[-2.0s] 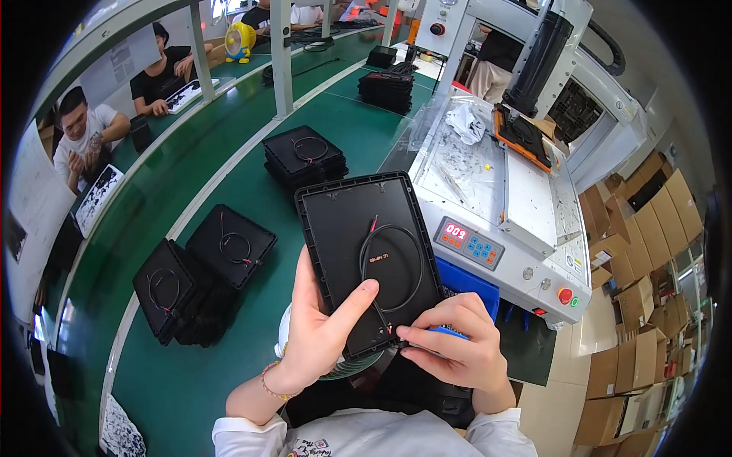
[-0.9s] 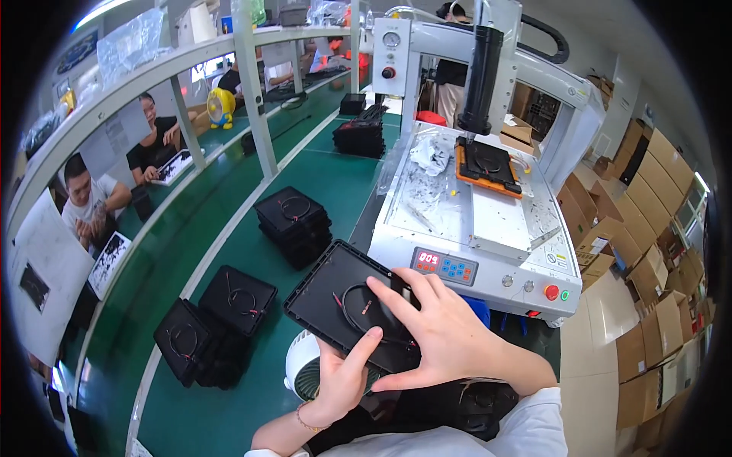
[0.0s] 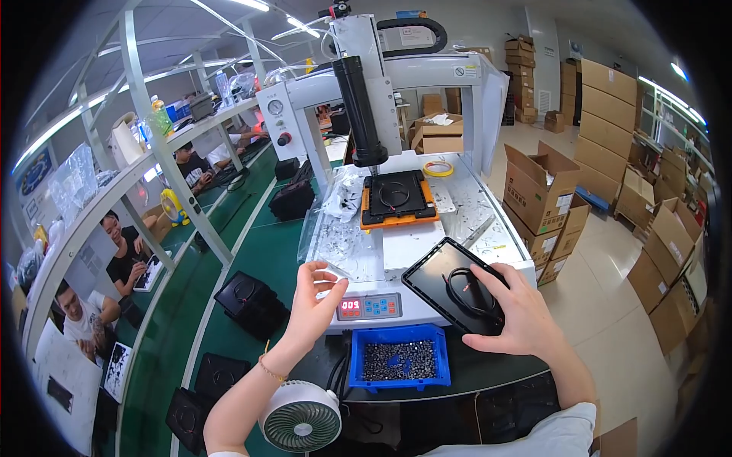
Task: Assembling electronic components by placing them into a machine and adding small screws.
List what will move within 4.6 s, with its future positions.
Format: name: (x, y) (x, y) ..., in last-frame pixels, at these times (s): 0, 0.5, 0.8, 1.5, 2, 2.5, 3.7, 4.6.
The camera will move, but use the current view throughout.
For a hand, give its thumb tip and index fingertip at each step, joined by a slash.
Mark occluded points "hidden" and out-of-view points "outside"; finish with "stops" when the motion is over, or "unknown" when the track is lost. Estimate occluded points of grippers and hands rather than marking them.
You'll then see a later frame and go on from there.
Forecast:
black plastic panel with coiled cable: (457, 288) (488, 275) (519, 265) (481, 212) (392, 216) (372, 211) stops
black plastic panel with coiled cable: (396, 195) (396, 195) (396, 195) (405, 199) (304, 237) (306, 277) (380, 338) (376, 408)
left hand: (343, 281)/(325, 264) (366, 217)/(351, 208) (371, 205)/(351, 195) (426, 194)/(364, 171) (333, 228)/(270, 196) (329, 277)/(270, 230) (394, 380)/(350, 288) (304, 380)/(382, 388)
right hand: (467, 341)/(478, 268) (488, 325)/(503, 260) (516, 317)/(533, 255) (480, 245)/(504, 204) (375, 233)/(422, 201) (429, 207)/(442, 178) (455, 309)/(423, 304) (407, 361)/(391, 354)

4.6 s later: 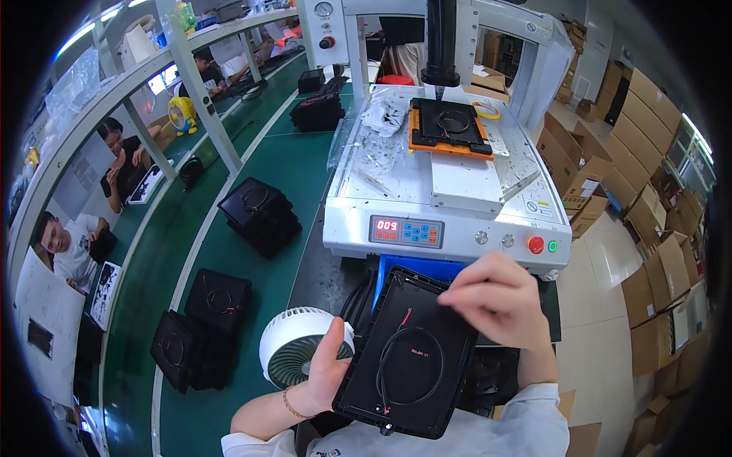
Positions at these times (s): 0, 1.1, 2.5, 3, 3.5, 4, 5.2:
black plastic panel with coiled cable: (408, 353) (337, 325) (272, 313) (274, 316) (280, 325) (269, 325) outside
left hand: (332, 311)/(411, 329) (309, 326)/(390, 302) (282, 360)/(313, 269) (299, 363)/(318, 276) (302, 370)/(330, 283) (284, 369)/(315, 277) outside
right hand: (458, 301)/(447, 290) (487, 388)/(482, 389) (364, 365)/(364, 368) (364, 363)/(366, 367) (368, 369)/(369, 367) (371, 372)/(370, 367) (447, 268)/(441, 267)

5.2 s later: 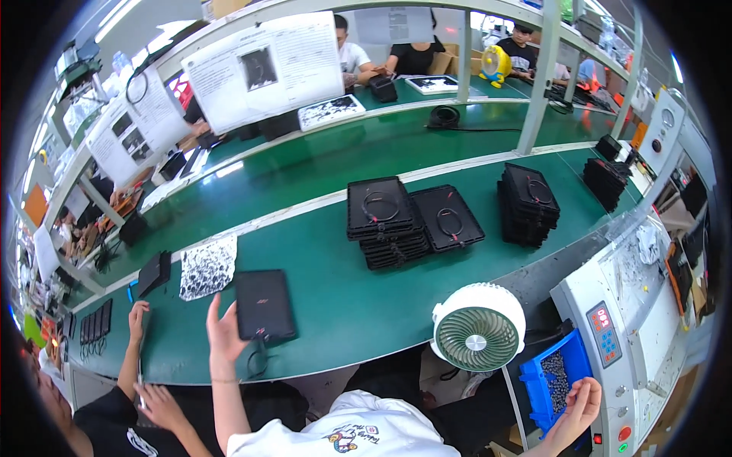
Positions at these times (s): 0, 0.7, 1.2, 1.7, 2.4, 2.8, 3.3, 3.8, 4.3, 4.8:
black plastic panel with coiled cable: (532, 189) (532, 189) (522, 190) (570, 225) (571, 330) (566, 335) (564, 331) (565, 331) (574, 339) (664, 396)
small metal screw: hidden hidden hidden (575, 383) (571, 410) (535, 395) (527, 390) (536, 389) hidden hidden
left hand: (217, 293)/(253, 291) (498, 191)/(498, 210) (507, 181)/(497, 189) (545, 214)/(557, 213) (550, 356)/(562, 304) (550, 362)/(560, 316) (548, 358)/(558, 311) (548, 355)/(557, 314) (553, 355)/(570, 330) (671, 301)/(653, 277)
right hand: (586, 383)/(584, 378) (544, 389)/(547, 385) (543, 388)/(547, 385) (580, 387)/(582, 382) (574, 413)/(585, 403) (532, 401)/(548, 393) (522, 401)/(540, 389) (573, 389)/(599, 369) (525, 391)/(598, 346) unknown

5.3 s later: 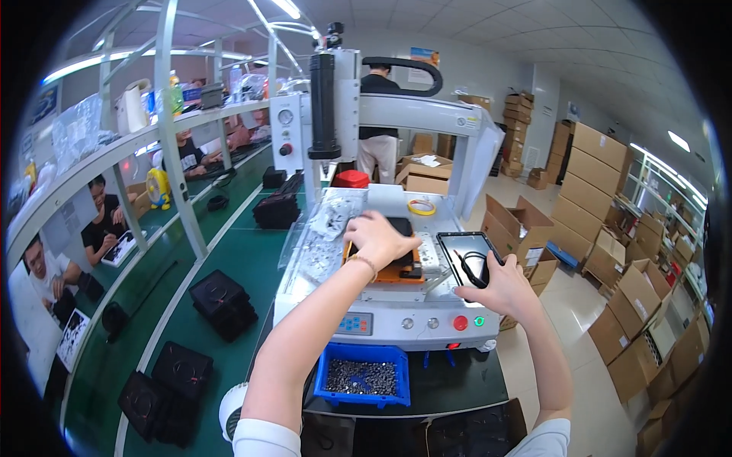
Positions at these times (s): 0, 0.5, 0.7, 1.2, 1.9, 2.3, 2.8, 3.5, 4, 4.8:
black plastic panel with coiled cable: (387, 238) (291, 240) (260, 263) (273, 294) (279, 315) (283, 320) (292, 325) (345, 356) (355, 403) (376, 421)
black plastic panel with coiled cable: (471, 260) (386, 240) (382, 243) (375, 240) (377, 242) (378, 243) (369, 231) stops
left hand: (415, 242)/(360, 211) (320, 239)/(268, 222) (284, 265)/(238, 241) (294, 298)/(251, 258) (294, 325)/(257, 280) (295, 331)/(259, 285) (299, 351)/(266, 293) (348, 395)/(320, 318) (269, 349)/(322, 367) (334, 396)/(399, 412)
right hand: (457, 294)/(496, 255) (367, 264)/(413, 231) (354, 259)/(401, 248) (349, 249)/(401, 221) (353, 250)/(400, 222) (355, 242)/(398, 212) (489, 319)/(493, 301) (444, 347)/(435, 326) (426, 363)/(398, 351) (382, 398)/(383, 392)

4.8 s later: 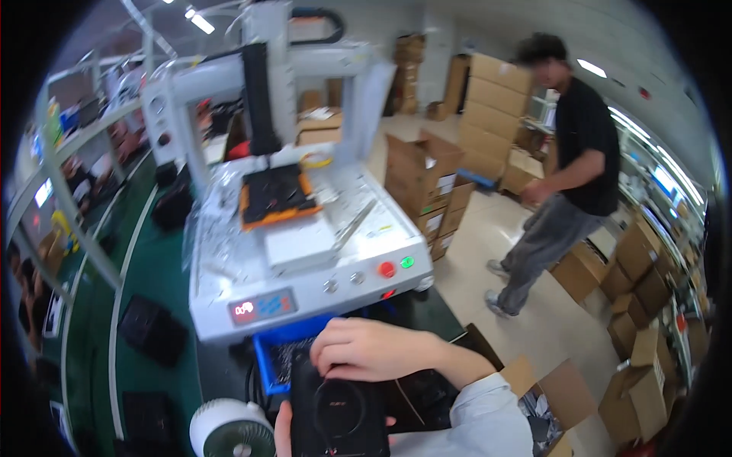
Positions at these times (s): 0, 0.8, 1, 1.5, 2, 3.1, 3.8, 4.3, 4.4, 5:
black plastic panel with coiled cable: (339, 409) (203, 380) (214, 384) (214, 394) (220, 398) (242, 401) (238, 405) outside outside hidden
left hand: (285, 394)/(359, 384) (181, 403)/(214, 343) (210, 416)/(228, 350) (182, 417)/(205, 351) (202, 432)/(213, 356) (227, 442)/(237, 361) (225, 447)/(227, 365) outside unknown
right hand: (335, 378)/(333, 371) outside/(377, 438) (319, 434)/(313, 413) (303, 419)/(300, 419) (298, 421)/(306, 423) (311, 422)/(306, 416) (303, 422)/(301, 419) (366, 349)/(347, 334) (370, 330)/(359, 322) (335, 355)/(321, 346)

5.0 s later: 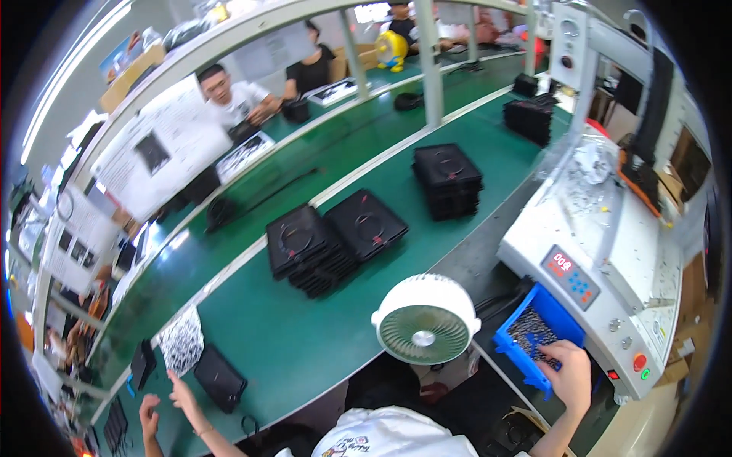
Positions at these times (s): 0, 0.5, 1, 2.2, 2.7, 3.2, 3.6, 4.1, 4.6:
black plastic panel with coiled cable: (643, 179) (643, 179) (643, 179) (643, 179) (643, 179) (643, 179) (643, 179) (643, 179) (646, 231)
black plastic panel with coiled cable: (446, 166) (446, 166) (439, 157) (502, 276) (502, 278) (499, 274) (505, 280) (625, 316) (674, 346)
small metal screw: hidden hidden hidden (539, 351) (495, 349) (498, 348) hidden hidden hidden
left hand: (173, 357)/(195, 359) (417, 179)/(415, 181) (423, 153)/(422, 157) (496, 297)/(489, 248) (496, 298)/(490, 248) (494, 294)/(486, 247) (489, 304)/(491, 257) (606, 224)/(587, 216) (656, 267)/(630, 188)
right hand: (543, 364)/(546, 347) (534, 357)/(537, 351) (532, 351)/(536, 345) (541, 353)/(544, 344) (501, 362)/(501, 348) (498, 359)/(513, 338) (484, 361)/(550, 269) (592, 383)/(661, 312) unknown

